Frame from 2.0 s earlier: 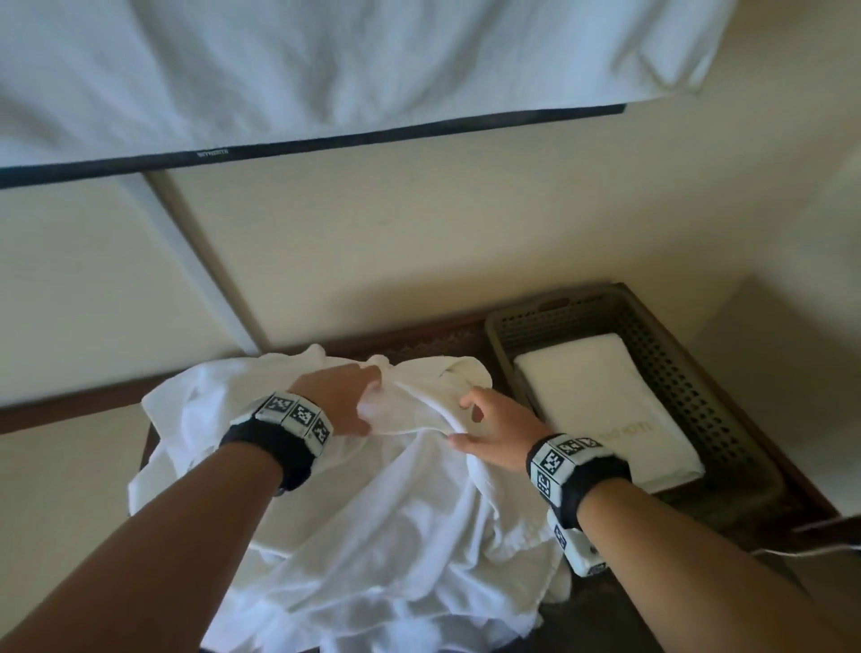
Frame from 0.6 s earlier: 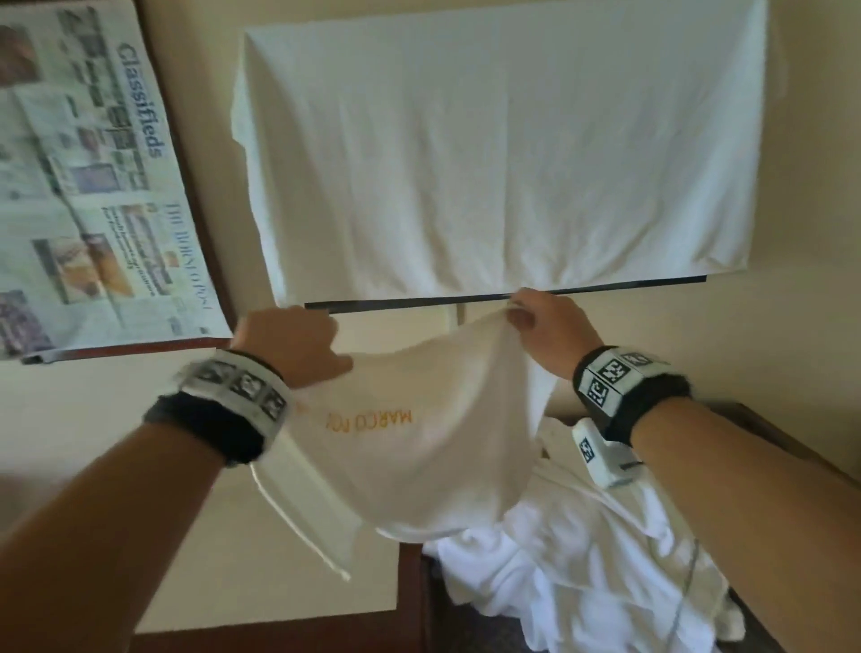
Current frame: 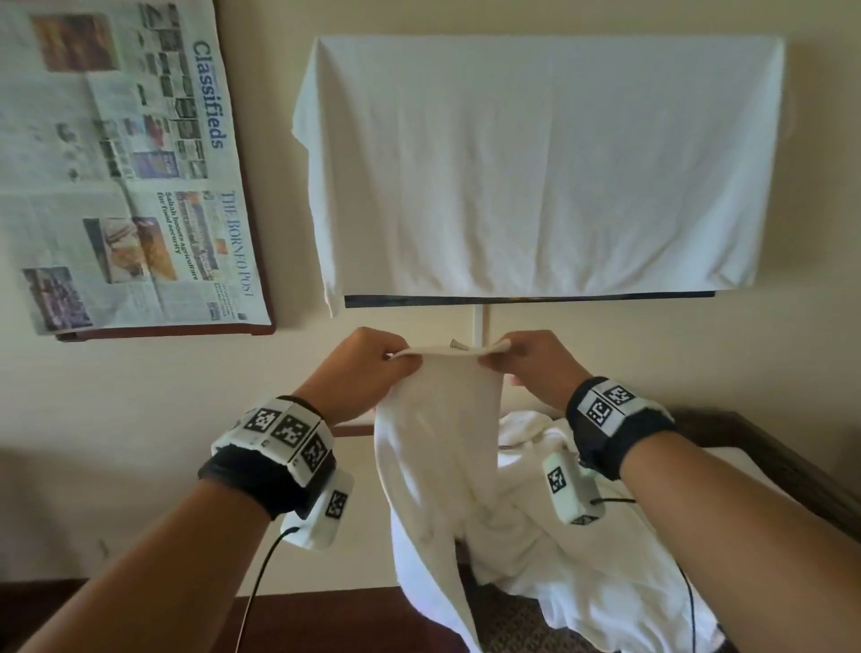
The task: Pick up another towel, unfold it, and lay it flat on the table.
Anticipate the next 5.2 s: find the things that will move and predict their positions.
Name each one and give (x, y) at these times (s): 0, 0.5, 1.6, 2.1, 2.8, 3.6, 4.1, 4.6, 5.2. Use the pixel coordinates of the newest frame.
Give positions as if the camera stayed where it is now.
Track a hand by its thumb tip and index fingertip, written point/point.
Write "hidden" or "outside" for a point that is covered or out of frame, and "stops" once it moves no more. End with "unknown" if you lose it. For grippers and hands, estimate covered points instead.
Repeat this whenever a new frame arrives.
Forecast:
white hotel towel with gold lettering: (437, 458) (470, 469) (438, 477) (277, 584) outside outside (276, 633) (275, 575) (128, 568)
left hand: (414, 356)/(404, 381) (419, 303)/(431, 319) (394, 332)/(392, 371) (165, 406)/(217, 432) (157, 507)/(186, 551) (157, 444)/(202, 481) (244, 427)/(249, 488) (245, 385)/(268, 416) (135, 392)/(113, 426)
right hand: (476, 360)/(505, 371) (442, 344)/(469, 360) (414, 379)/(427, 370) (423, 434)/(424, 462) (296, 578)/(296, 592) (219, 525)/(265, 531) (387, 467)/(368, 472) (356, 489)/(361, 472) (233, 480)/(235, 498)

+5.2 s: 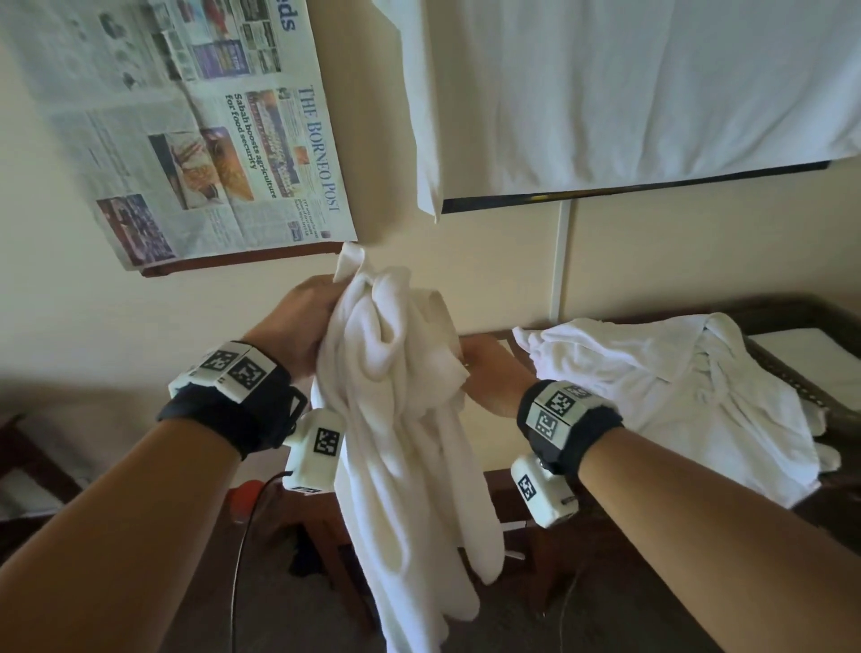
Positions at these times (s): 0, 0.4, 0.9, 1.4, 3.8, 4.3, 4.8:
white hotel towel with gold lettering: (401, 444) (304, 457) (263, 481) (293, 305) (345, 504) (328, 550) (393, 509)
left hand: (363, 287)/(373, 316) (264, 272)/(267, 291) (152, 255)/(169, 251) (189, 54)/(239, 68) (384, 297)/(383, 312) (300, 299)/(302, 317) (284, 269)/(293, 268)
right hand: (452, 368)/(461, 384) (437, 420)/(455, 433) (395, 235)/(365, 236) outside (404, 361)/(395, 344) (359, 463)/(365, 476) (623, 586)/(625, 548)

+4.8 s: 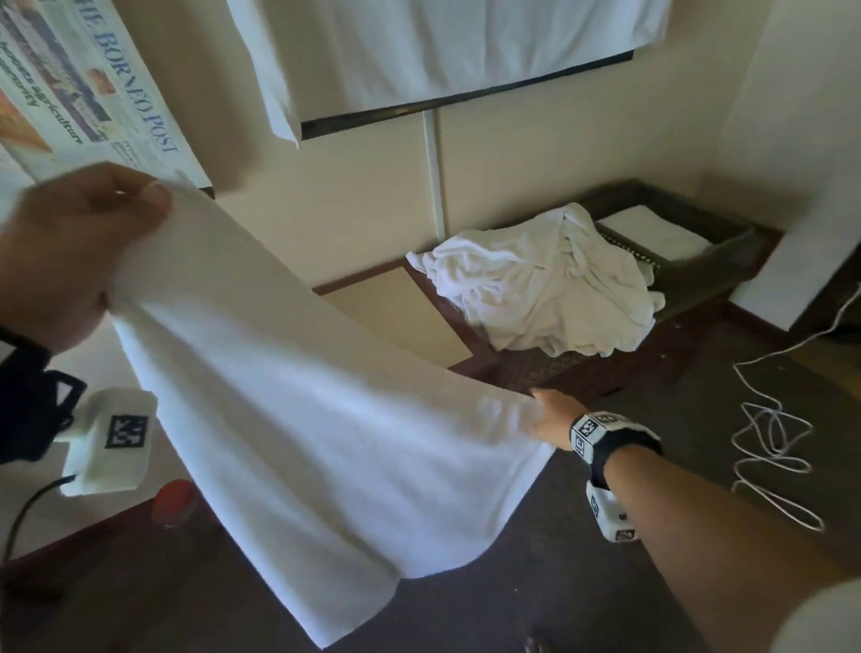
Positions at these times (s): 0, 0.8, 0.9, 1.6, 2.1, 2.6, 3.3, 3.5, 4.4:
white hotel towel with gold lettering: (330, 424) (394, 306) (414, 282) (420, 323) (337, 308) (322, 326) (283, 325) (275, 341) (290, 380)
left hand: (126, 201)/(138, 201) (334, 153)/(328, 185) (343, 164)/(327, 210) (390, 182)/(370, 216) (286, 344)/(270, 359) (258, 304)/(247, 330) (206, 358)/(203, 344) (145, 397)/(152, 390) (101, 442)/(114, 432)
right hand: (534, 425)/(532, 400) (340, 135)/(332, 134) (344, 87)/(339, 88) (416, 228)/(404, 227) (323, 146)/(326, 149) (261, 161)/(260, 169) (236, 129)/(238, 140) (271, 157)/(279, 169) (314, 225)/(308, 230)

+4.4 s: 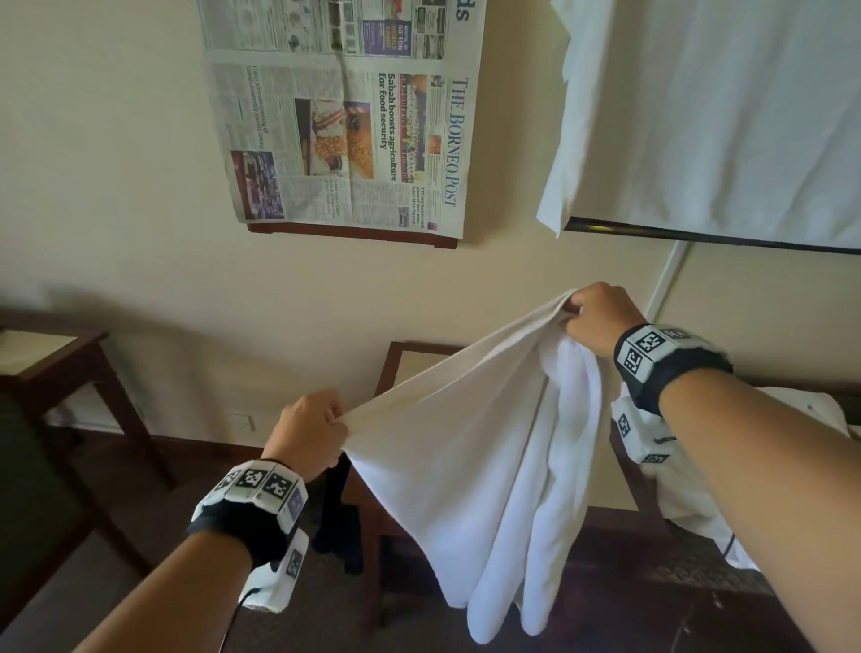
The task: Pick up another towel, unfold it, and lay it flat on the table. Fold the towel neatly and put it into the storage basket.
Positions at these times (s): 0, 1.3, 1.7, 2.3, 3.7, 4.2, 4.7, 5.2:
white hotel towel with gold lettering: (491, 458) (481, 551) (497, 510) (488, 443) (489, 435) (487, 428) (488, 422) (489, 418)
left hand: (329, 427)/(342, 425) (304, 449)/(298, 458) unknown
right hand: (574, 323)/(563, 324) (701, 497)/(703, 492) (787, 450)/(779, 451) (705, 371)/(705, 368) (560, 399)/(569, 385) (579, 488)/(593, 454) (565, 432)/(579, 407) (577, 524)/(587, 472)

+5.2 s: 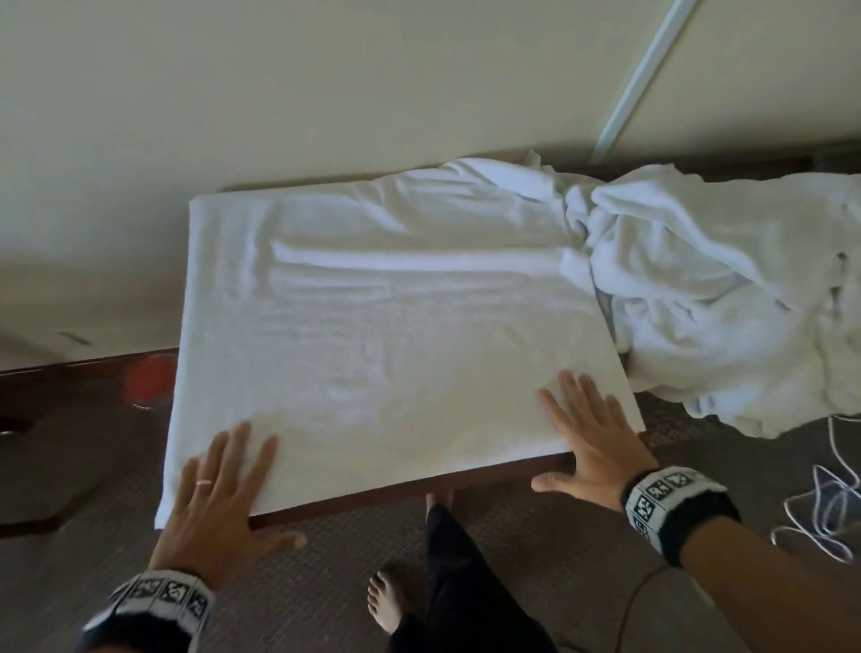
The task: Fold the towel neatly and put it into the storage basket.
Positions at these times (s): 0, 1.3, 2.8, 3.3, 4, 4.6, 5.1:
white hotel towel with gold lettering: (390, 337) (386, 314) (392, 375) (398, 336) (388, 384) (382, 420) (378, 394)
left hand: (300, 536)/(270, 442) (161, 330)/(189, 322) (282, 324)/(274, 311) (277, 234)/(281, 206) (208, 284)/(185, 281) (264, 531)/(272, 483) (244, 501)/(263, 450)
right hand: (535, 480)/(545, 389) (586, 283)/(572, 290) (530, 285)/(532, 284) (518, 222)/(498, 193) (575, 267)/(572, 238) (599, 456)/(592, 430) (604, 390)/(586, 374)

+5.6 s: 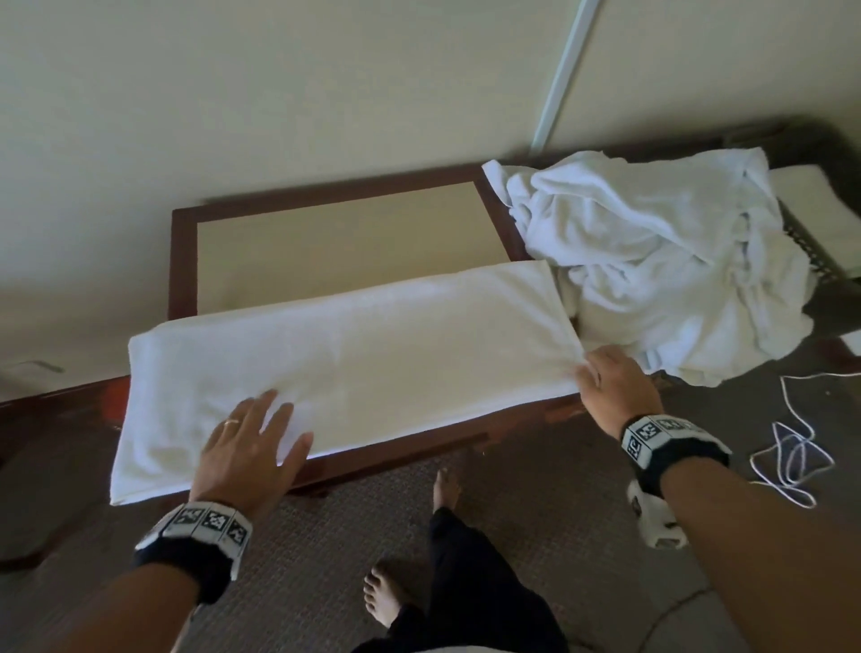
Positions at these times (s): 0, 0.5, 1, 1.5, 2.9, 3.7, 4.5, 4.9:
white hotel towel with gold lettering: (352, 374) (366, 362) (438, 250) (411, 285) (424, 300) (567, 222) outside outside
left hand: (309, 438)/(286, 420) (363, 410)/(338, 395) (386, 372)/(367, 367) (317, 315)/(316, 311) (376, 328)/(345, 328) (551, 216)/(529, 201) outside outside
right hand: (581, 372)/(583, 366) (557, 335)/(572, 317) (586, 111)/(587, 85) (441, 301)/(425, 283) (473, 345)/(500, 354) (616, 227)/(640, 226) outside outside

